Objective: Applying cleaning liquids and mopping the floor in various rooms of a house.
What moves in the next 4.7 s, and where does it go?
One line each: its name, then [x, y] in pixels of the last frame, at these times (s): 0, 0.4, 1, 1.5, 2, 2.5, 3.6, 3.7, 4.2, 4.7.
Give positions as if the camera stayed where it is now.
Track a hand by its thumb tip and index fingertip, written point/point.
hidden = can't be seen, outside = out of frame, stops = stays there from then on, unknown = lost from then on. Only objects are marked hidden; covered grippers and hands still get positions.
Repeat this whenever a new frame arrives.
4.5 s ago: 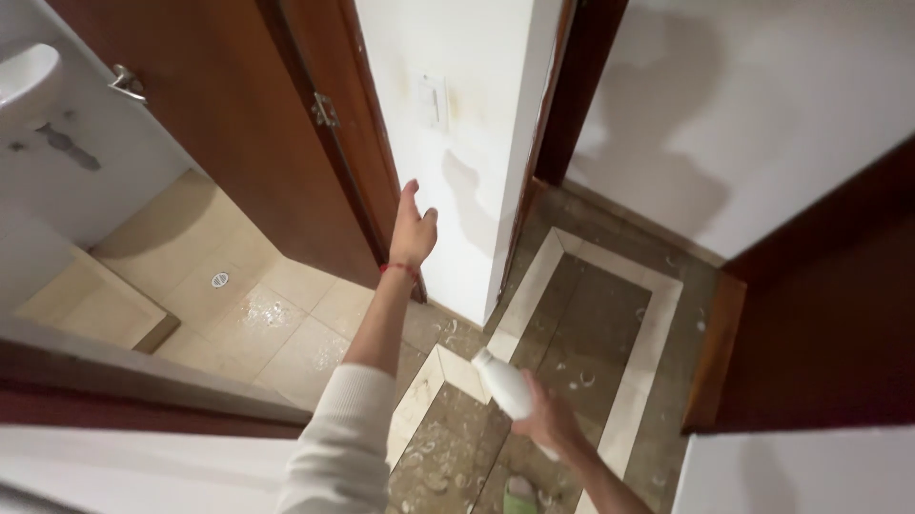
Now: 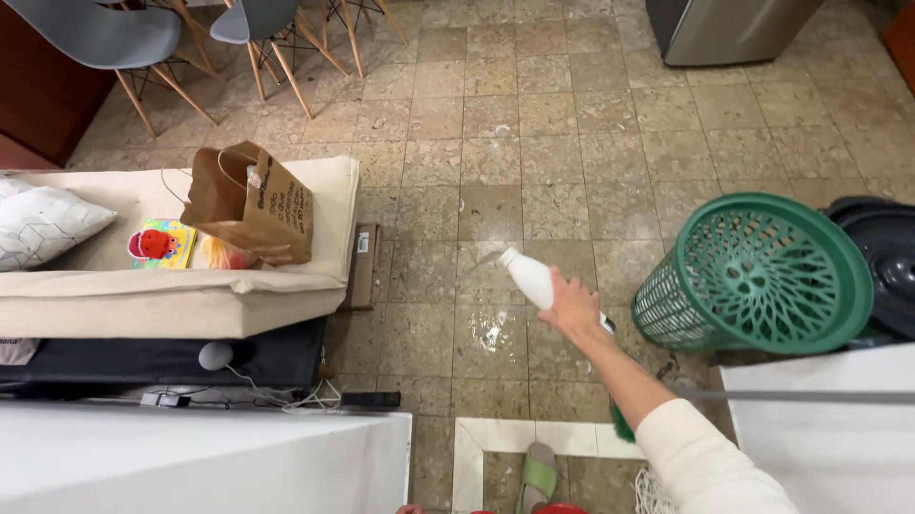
white bottle: [532, 280] [568, 217] [630, 163] [770, 56] outside outside outside outside outside outside
right hand: [540, 320]/[554, 269] [553, 254]/[585, 214] [602, 221]/[648, 201] [712, 135]/[768, 120] [816, 51]/[870, 45] [907, 4]/outside outside outside outside outside

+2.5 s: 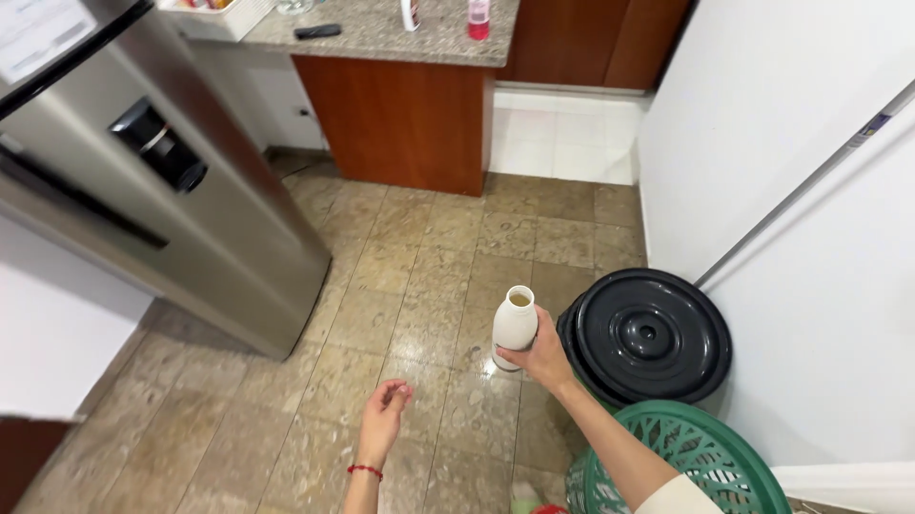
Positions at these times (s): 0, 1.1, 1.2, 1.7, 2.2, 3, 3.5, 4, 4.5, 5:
white bottle: [515, 327] [475, 86] [471, 72] [450, 25] [445, 20] [437, 11] stops
left hand: [402, 389]/[406, 384] [402, 149]/[405, 152] [400, 141]/[404, 144] [372, 131]/[375, 134] [371, 118]/[373, 121] [470, 168]/[474, 169] [546, 250]/[549, 252] [627, 393]/[630, 390] outside outside
right hand: [499, 350]/[524, 304] [464, 96]/[483, 70] [458, 82]/[476, 56] [440, 33]/[456, 13] [435, 28]/[455, 8] [522, 180]/[539, 183] [579, 267]/[587, 264] [673, 471]/[678, 462] outside outside

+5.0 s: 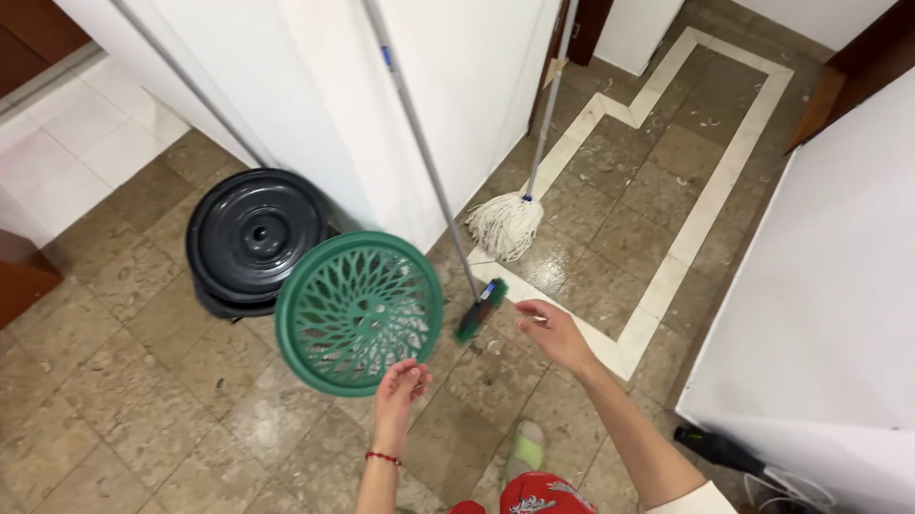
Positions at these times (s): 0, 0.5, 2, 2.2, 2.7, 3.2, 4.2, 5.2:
green-bristled broom with gray handle: [426, 157] [426, 157] [262, 403] [217, 462] outside outside outside outside
gray long-handled dustpan: [193, 93] [193, 93] [193, 93] [193, 93] [193, 93] [193, 93] [193, 93] outside
left hand: [415, 371]/[416, 362] [403, 321]/[404, 314] [235, 482]/[194, 489] [164, 509]/[135, 500] outside outside outside outside
right hand: [519, 322]/[517, 307] [488, 206]/[488, 190] [256, 435]/[288, 424] [208, 493]/[226, 485] [87, 483]/[46, 455] [40, 272]/[44, 253] [147, 17]/outside outside

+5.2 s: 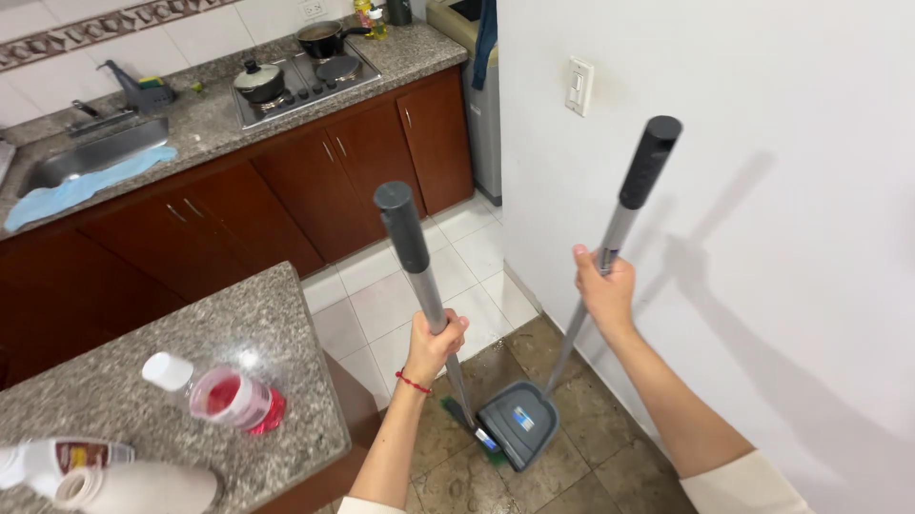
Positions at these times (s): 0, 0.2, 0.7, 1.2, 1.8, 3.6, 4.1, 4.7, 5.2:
green-bristled broom with gray handle: [436, 321] [446, 281] [422, 182] [395, 121] [453, 76] [641, 57] [687, 58] [682, 43] [682, 43]
gray long-handled dustpan: [590, 297] [533, 251] [471, 162] [406, 108] [456, 78] [631, 43] [679, 51] [679, 42] [679, 42]
left hand: [465, 320]/[450, 341] [466, 273]/[452, 288] [439, 148]/[429, 163] [403, 83]/[403, 81] [441, 20]/[437, 13] [493, 119]/[501, 116] unknown
right hand: [578, 249]/[584, 275] [516, 214]/[525, 243] [452, 137]/[461, 158] [393, 108]/[395, 78] [423, 89]/[439, 70] [610, 24]/[622, 28] [661, 33]/[678, 36] [606, 41]/[615, 43] [508, 24]/[518, 23]

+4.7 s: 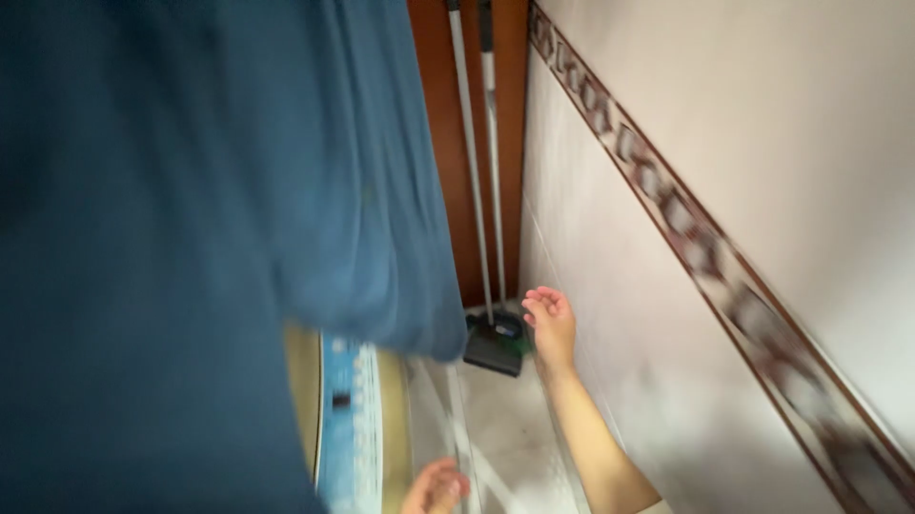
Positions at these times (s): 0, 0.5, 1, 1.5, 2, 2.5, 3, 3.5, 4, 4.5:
left hand: [454, 486]/[451, 463] outside outside unknown
right hand: [529, 301]/[538, 290] outside outside unknown

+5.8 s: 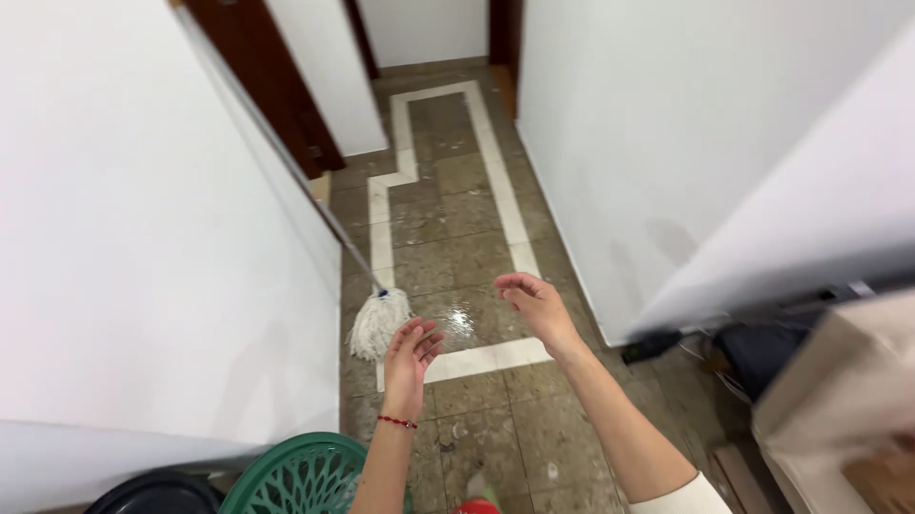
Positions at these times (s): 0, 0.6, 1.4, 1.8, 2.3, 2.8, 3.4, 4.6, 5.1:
white string mop with gray handle: [300, 178] [300, 178] [300, 178] [301, 173] [243, 270] [259, 456] outside outside outside
left hand: [416, 330]/[420, 320] [324, 214]/[324, 209] [299, 219]/[299, 221] [307, 270]/[305, 275] [407, 346]/[401, 351] [496, 461]/[478, 506] outside outside outside
right hand: [507, 292]/[497, 284] [361, 167]/[355, 165] [276, 124]/[274, 115] [260, 135]/[266, 135] [256, 242]/[279, 227] [274, 460]/[303, 413] outside unknown

